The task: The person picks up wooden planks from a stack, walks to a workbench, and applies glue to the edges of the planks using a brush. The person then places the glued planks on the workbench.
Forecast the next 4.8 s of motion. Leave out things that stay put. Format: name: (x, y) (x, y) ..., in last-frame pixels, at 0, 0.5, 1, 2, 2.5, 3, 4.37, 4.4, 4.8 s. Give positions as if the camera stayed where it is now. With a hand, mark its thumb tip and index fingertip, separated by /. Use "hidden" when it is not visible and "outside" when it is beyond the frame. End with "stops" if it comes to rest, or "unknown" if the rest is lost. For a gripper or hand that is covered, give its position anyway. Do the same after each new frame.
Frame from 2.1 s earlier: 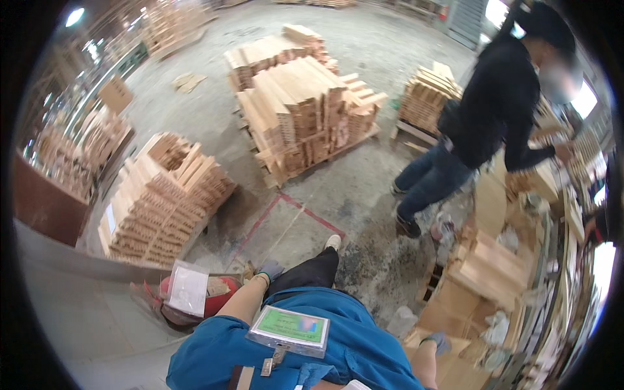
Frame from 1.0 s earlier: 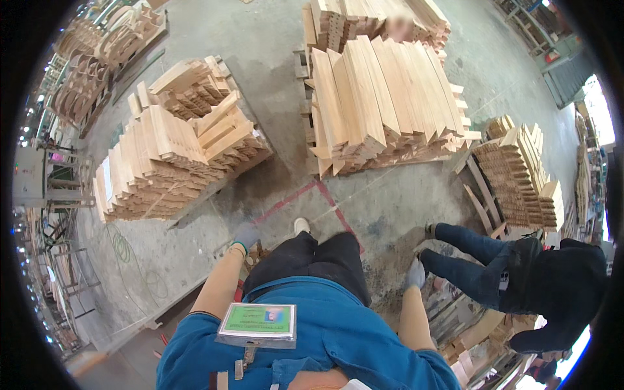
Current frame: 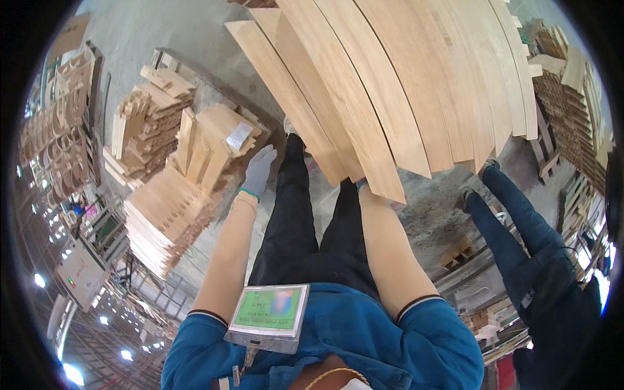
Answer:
bundle of angle-cut wooden planks: (297, 102) (290, 100) (276, 99) (295, 259) (385, 341) (417, 378) (478, 349) (479, 348) (482, 358)
left hand: (272, 152)/(272, 145) (301, 88)/(309, 89) (272, 99)/(283, 101) (287, 174)/(306, 174) (388, 297)/(386, 295) (422, 357)/(409, 353) (490, 322)/(495, 308) (490, 322)/(495, 308) (491, 330)/(486, 322)
right hand: (352, 145)/(359, 139) (359, 158)/(365, 152) (342, 114)/(347, 110) (320, 205)/(319, 201) (398, 313)/(394, 298) (405, 348)/(407, 337) (466, 334)/(472, 326) (467, 333)/(473, 325) (468, 349)/(472, 341)

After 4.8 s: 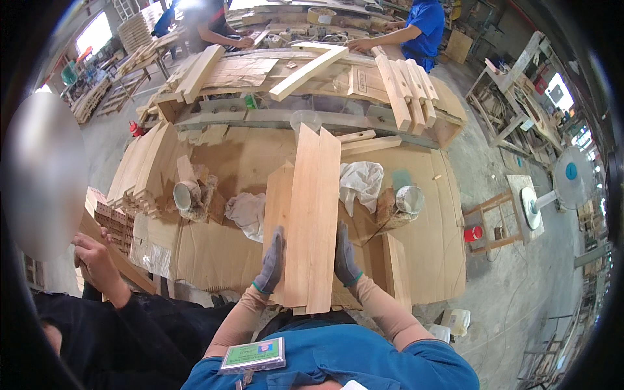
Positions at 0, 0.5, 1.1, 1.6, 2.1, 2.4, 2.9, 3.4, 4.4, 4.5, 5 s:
bundle of angle-cut wooden planks: (313, 220) (317, 222) (299, 231) (297, 233) (301, 234) (285, 237) (296, 230) (294, 229) (299, 232) stops
left hand: (278, 234)/(289, 234) (292, 224)/(312, 220) (275, 249)/(285, 232) (264, 261)/(274, 240) (297, 232)/(296, 220) (252, 228)/(265, 227) (268, 229)/(272, 228) (265, 234)/(251, 218) (297, 267)/(276, 237) stops
right hand: (342, 230)/(332, 221) (354, 224)/(323, 217) (332, 237)/(326, 227) (332, 239)/(331, 224) (314, 241)/(313, 225) (288, 254)/(304, 225) (316, 241)/(331, 230) (318, 239)/(326, 226) (323, 249)/(339, 232) stops

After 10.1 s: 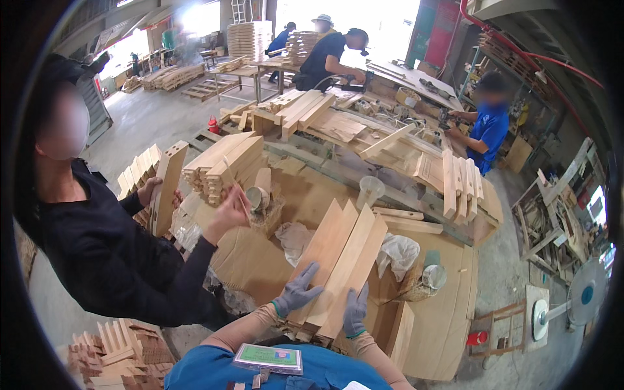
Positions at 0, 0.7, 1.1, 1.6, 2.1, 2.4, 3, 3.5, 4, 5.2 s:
right hand: (352, 290)/(365, 281) (353, 291)/(365, 280) (353, 292)/(365, 286) (358, 297)/(368, 285) (328, 300)/(336, 289) (338, 301)/(355, 288) (308, 292)/(328, 278) (341, 289)/(362, 282) (330, 292)/(344, 283) (343, 352)/(352, 347)

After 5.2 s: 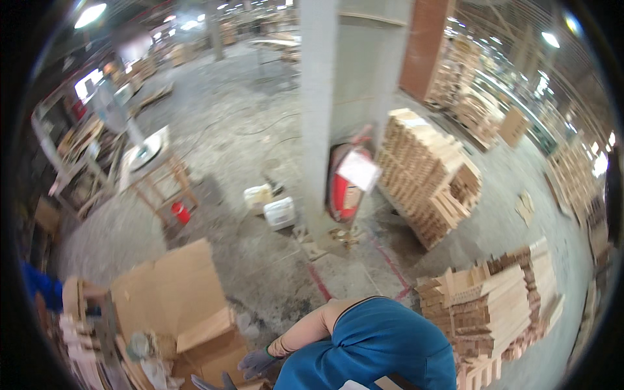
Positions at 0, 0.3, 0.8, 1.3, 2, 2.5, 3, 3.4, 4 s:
left hand: (228, 371)/(194, 374) (273, 315)/(241, 305) (332, 270)/(322, 250) (364, 249)/(367, 231) (404, 246)/(410, 236) (447, 224)/(446, 217) (475, 244)/(474, 243) (479, 252)/(479, 254) (476, 256)/(476, 258)
right hand: (248, 379)/(241, 369) (270, 316)/(271, 312) (400, 257)/(399, 258) (394, 315)/(394, 314) (386, 335)/(383, 336) (439, 296)/(438, 295) (413, 326)/(409, 326) (423, 299)/(420, 300) (394, 317)/(389, 318)

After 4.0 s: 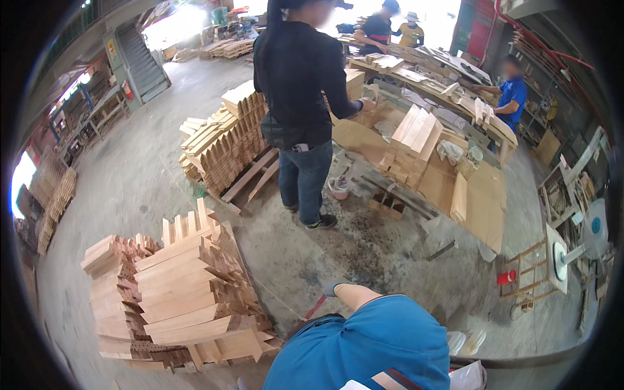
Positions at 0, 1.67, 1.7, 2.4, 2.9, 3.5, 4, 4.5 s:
left hand: (241, 372)/(233, 372) outside outside outside outside outside unknown
right hand: (326, 294)/(327, 293) (257, 349)/(254, 349) (256, 352)/(253, 352) (225, 378)/(228, 377) (184, 378)/(185, 377) (172, 371)/(172, 368) outside outside

